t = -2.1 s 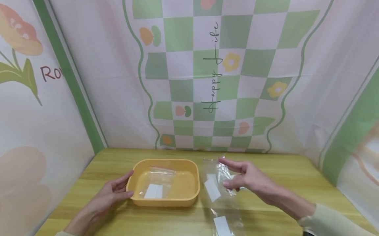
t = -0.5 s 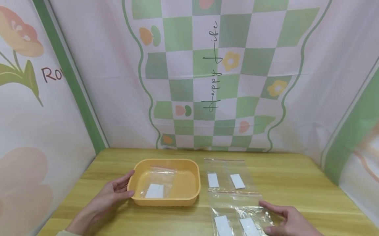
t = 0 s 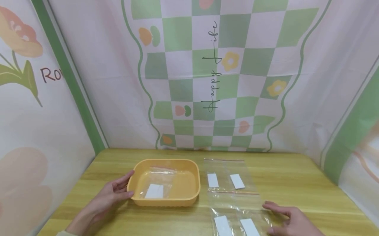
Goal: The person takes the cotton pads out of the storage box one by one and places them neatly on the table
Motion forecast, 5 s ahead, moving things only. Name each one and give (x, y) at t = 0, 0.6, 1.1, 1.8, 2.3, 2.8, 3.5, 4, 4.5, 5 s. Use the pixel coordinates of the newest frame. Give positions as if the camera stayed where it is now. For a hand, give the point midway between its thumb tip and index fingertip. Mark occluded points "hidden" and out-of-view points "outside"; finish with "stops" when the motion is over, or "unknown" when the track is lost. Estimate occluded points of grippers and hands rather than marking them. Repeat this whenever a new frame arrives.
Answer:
clear zip bag with white cotton pad: (157, 186) (157, 186) (157, 186) (157, 186) (156, 185) (157, 184) (154, 186) (153, 185) (160, 178) (184, 166)
right hand: (271, 215) (254, 196) (207, 173) (174, 180) (174, 188) (176, 180) (167, 177) (168, 180) (170, 172) (196, 156)

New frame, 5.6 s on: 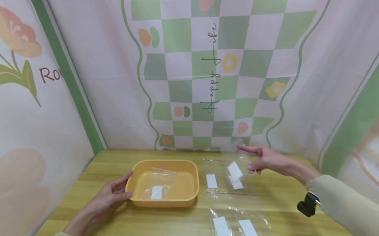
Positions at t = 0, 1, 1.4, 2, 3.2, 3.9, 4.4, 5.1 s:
clear zip bag with white cotton pad: (236, 167) (256, 178) stops
right hand: (250, 157) (272, 172) (272, 174) (275, 176) (178, 180) (178, 189) (175, 188) (170, 180)

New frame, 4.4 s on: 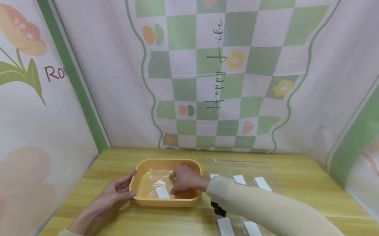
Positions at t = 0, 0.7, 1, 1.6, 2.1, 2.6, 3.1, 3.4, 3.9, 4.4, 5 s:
clear zip bag with white cotton pad: (162, 186) (161, 188) (159, 187) (163, 185) (170, 176) (190, 170) (229, 178) (255, 193) (277, 218) (285, 224) (289, 227)
right hand: (179, 188) (174, 179) (171, 180) (172, 180) (178, 168) (200, 160) (244, 167) (269, 182) (293, 205) (305, 215) (307, 220)

